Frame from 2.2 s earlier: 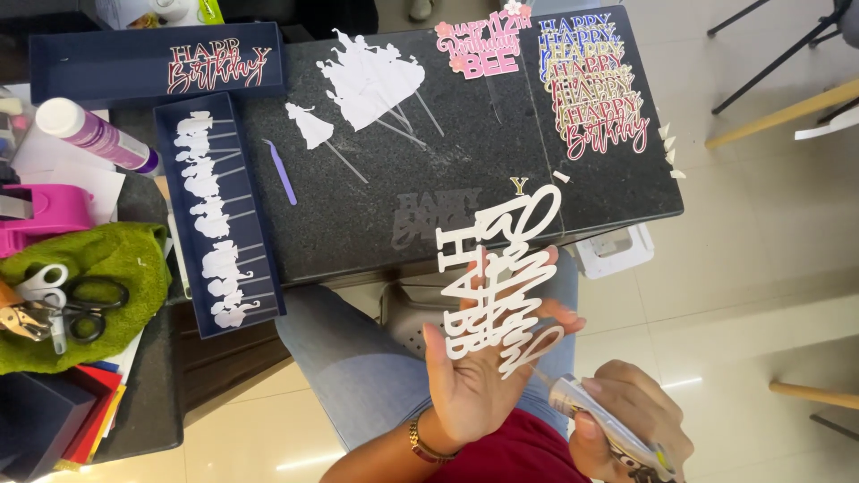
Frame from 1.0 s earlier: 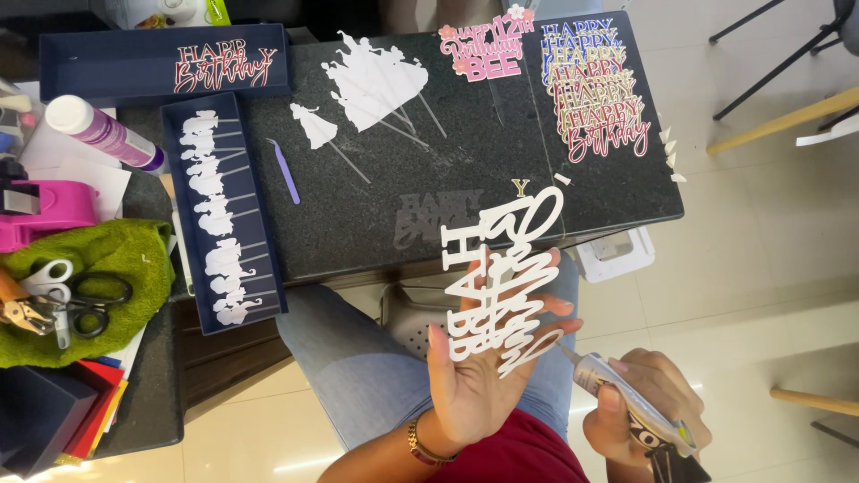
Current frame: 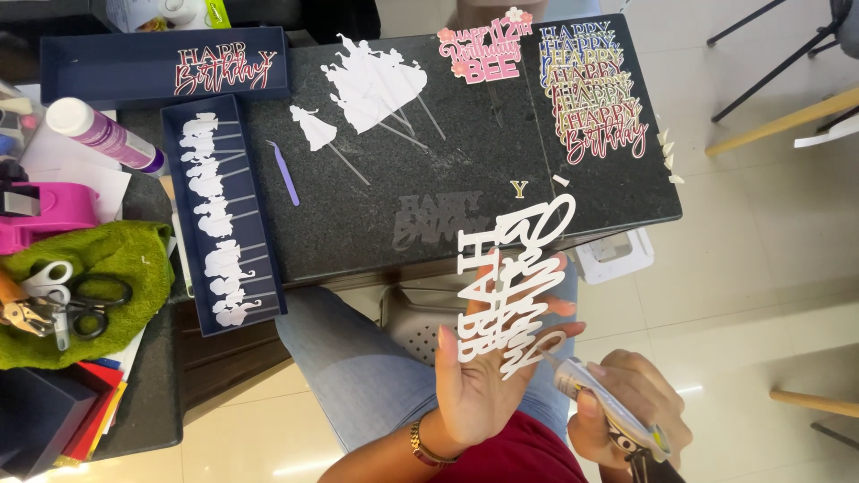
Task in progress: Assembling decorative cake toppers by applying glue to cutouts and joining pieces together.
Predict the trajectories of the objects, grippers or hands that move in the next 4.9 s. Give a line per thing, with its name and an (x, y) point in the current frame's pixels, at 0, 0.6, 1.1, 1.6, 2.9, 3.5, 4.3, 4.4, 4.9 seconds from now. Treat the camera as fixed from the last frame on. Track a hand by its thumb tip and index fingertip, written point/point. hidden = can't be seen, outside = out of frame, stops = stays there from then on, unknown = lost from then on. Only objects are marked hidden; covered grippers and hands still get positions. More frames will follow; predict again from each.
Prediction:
gold Happy Birthday cutout with white back: (514, 288) (471, 277) (412, 282) (405, 282) (552, 238) (551, 224) (560, 282) (567, 284) (568, 302)
glue tube with binder clip: (607, 408) (677, 409) (599, 221) (598, 200) (591, 194) stops
left hand: (441, 329)/(502, 258) (412, 302)/(468, 247) (362, 306)/(406, 253) (392, 275)/(429, 265) (535, 299)/(539, 177) (515, 264)/(582, 191) (578, 274)/(613, 328) (581, 281)/(621, 336) (575, 307)/(621, 312)
right hand: (586, 394)/(596, 376) (660, 412)/(675, 384) (596, 216)/(604, 200) (601, 225)/(615, 188) (585, 244)/(602, 220) (614, 261)/(544, 266) unknown

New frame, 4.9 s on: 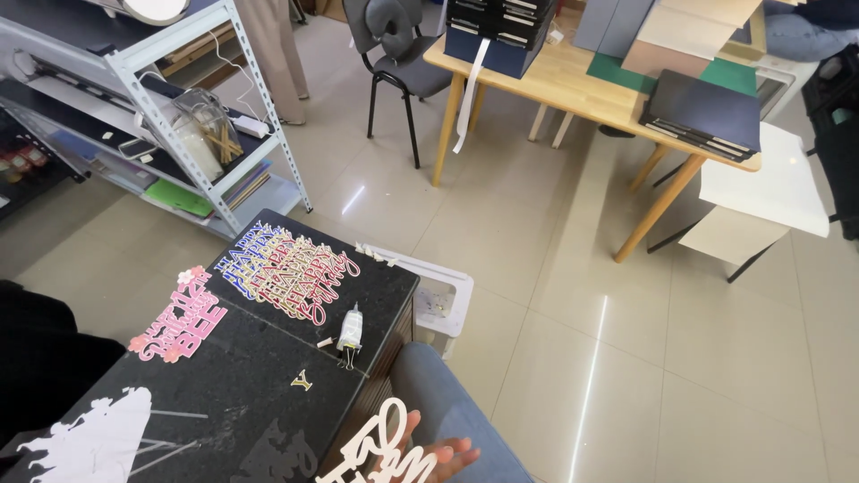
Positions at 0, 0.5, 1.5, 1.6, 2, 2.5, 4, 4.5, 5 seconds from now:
gold Happy Birthday cutout with white back: (378, 451) (414, 470) (299, 457) (300, 456) (301, 467) (304, 470) (302, 466) (275, 479) (272, 476)
clear Happy Birthday backing cutout: (275, 455) (275, 455) (275, 455) (275, 455) hidden hidden hidden (258, 477) hidden
left hand: (389, 445)/(415, 412) outside/(282, 446) outside outside outside outside outside outside outside
right hand: outside/(440, 440) (462, 453)/(439, 420) outside/(241, 472) outside/(237, 473) outside/(234, 475) outside/(230, 477) outside/(233, 478) (310, 440)/(294, 434) (324, 447)/(328, 465)

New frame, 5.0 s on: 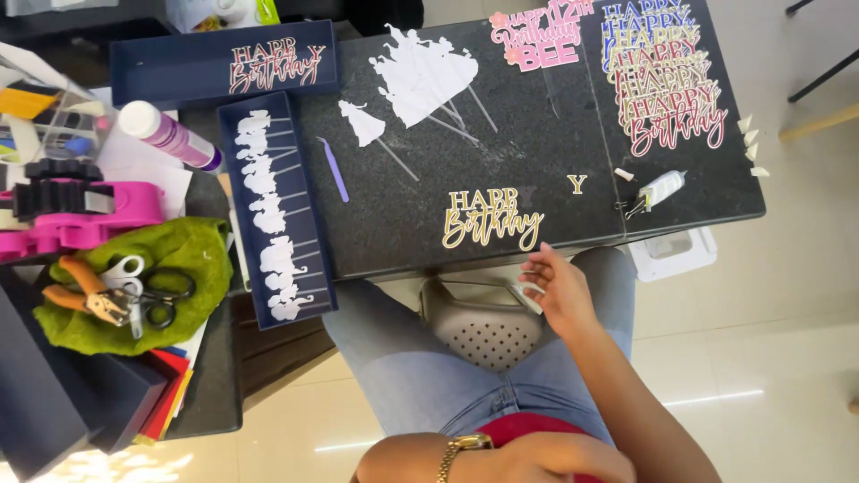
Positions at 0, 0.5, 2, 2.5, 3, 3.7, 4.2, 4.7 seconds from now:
gold Happy Birthday cutout with white back: (490, 219) (490, 219) (484, 216) (494, 233) (574, 299) (625, 352) (628, 349) (612, 318)
right hand: (545, 245)/(532, 258) (533, 246)/(529, 256) (520, 234)/(517, 243) (527, 263)/(524, 275) (666, 272)/(644, 260) (667, 306)/(674, 316) (683, 319)/(670, 297) (685, 310)/(676, 305)

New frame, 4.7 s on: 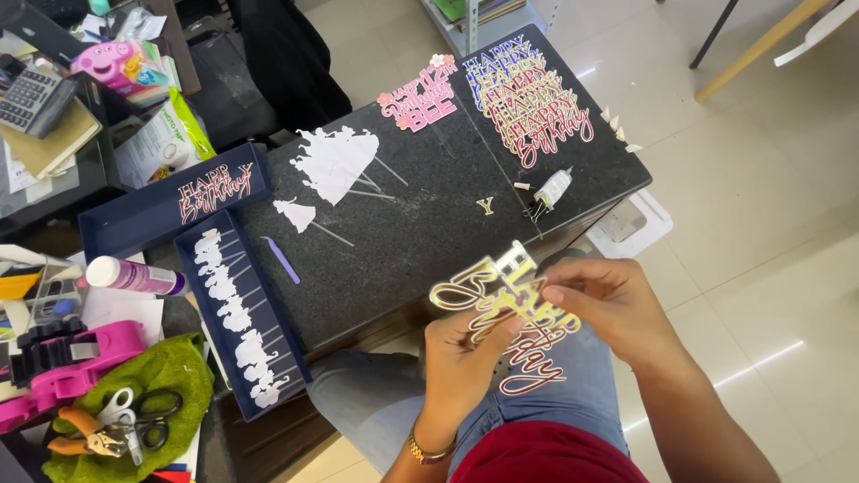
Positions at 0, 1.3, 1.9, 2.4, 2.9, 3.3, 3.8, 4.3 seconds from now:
gold Happy Birthday cutout with white back: (506, 317) (456, 277) (455, 281) (453, 274) (453, 274) (454, 268) (460, 282) (465, 294)
left hand: (516, 320)/(518, 308) (495, 302)/(453, 266) (495, 300)/(454, 267) (495, 289)/(468, 273) (494, 292)/(469, 277) (488, 287)/(462, 270) (461, 295)/(463, 332) (455, 300)/(440, 263)
right hand: (546, 292)/(541, 290) (534, 307)/(525, 298) (530, 306)/(528, 298) (500, 329)/(495, 331) (497, 334)/(492, 334) (504, 329)/(495, 311) (506, 312)/(499, 299) (512, 305)/(504, 298)

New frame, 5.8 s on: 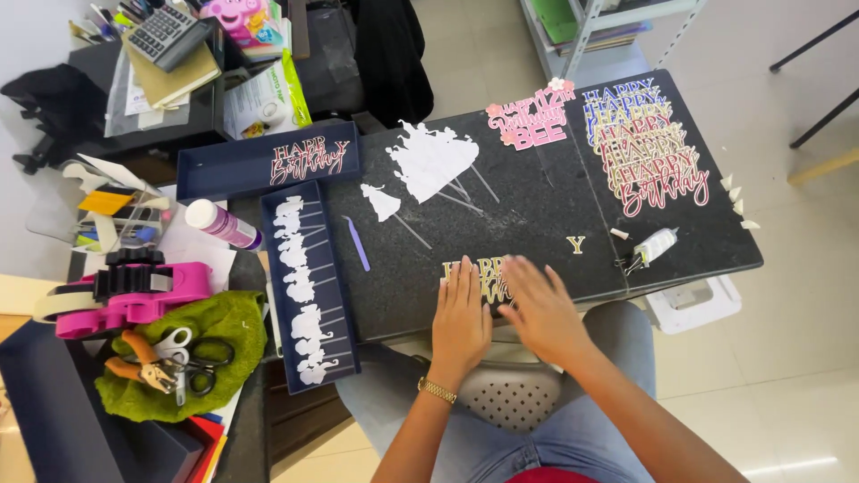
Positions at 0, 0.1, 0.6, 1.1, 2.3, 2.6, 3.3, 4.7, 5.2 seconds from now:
glue tube with binder clip: (654, 247) (654, 247) (654, 247) (654, 247) (654, 247) (654, 247) (706, 248) (848, 478) outside
small gold letter Y cutout: (576, 244) (576, 244) (576, 244) (569, 250) (568, 367) (571, 362) (593, 402) (693, 437) (693, 440)
left hand: (487, 306)/(476, 267) (491, 305)/(475, 266) (501, 308)/(473, 265) (489, 335)/(476, 296) (584, 375)/(585, 355) (586, 373)/(584, 354) (606, 424)/(611, 382) outside/(694, 428) outside/(695, 434)
right hand: (499, 307)/(502, 268) (481, 320)/(486, 269) (497, 302)/(498, 255) (551, 290)/(564, 255) (574, 363)/(565, 347) (624, 340)/(608, 326) (697, 260)/(693, 242) outside/(822, 445) outside/(854, 447)

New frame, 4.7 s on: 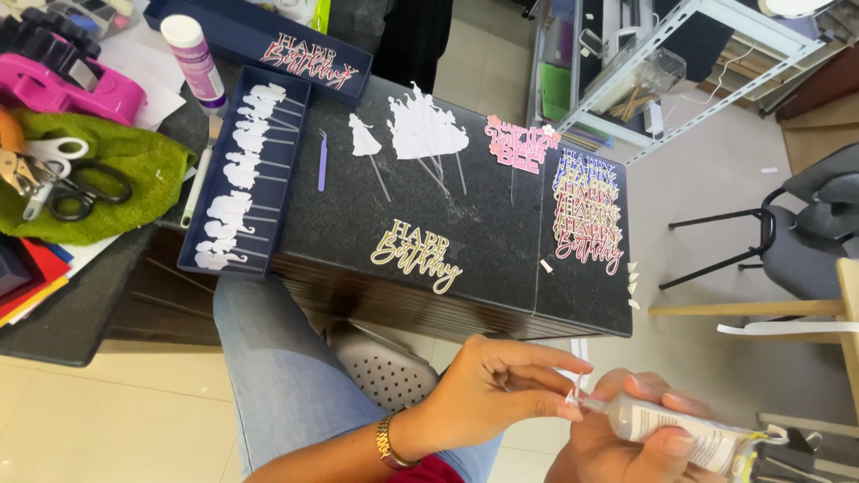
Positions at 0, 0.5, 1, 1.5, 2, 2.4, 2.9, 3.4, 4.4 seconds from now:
glue tube with binder clip: (678, 432) (690, 445) (679, 440) (678, 440) (664, 432) (664, 435) (660, 426) (660, 419) (565, 288)
small gold letter Y cutout: (574, 390) (575, 392) (571, 390) (567, 383) (560, 378) (563, 384) (562, 385) (558, 381) (306, 306)
left hand: (573, 412)/(588, 370) (574, 415)/(589, 372) (573, 412)/(587, 371) (570, 403)/(587, 364) (561, 396)/(578, 355) (565, 402)/(581, 364) (563, 405)/(579, 364) (561, 401)/(577, 360) (311, 311)/(319, 289)
right hand: (678, 436)/(668, 407) (693, 442)/(684, 419) (678, 433)/(665, 412) (677, 431)/(667, 412) (662, 423)/(655, 409) (664, 423)/(660, 414) (662, 407)/(656, 401) (656, 399)/(649, 388) (584, 300)/(578, 274)

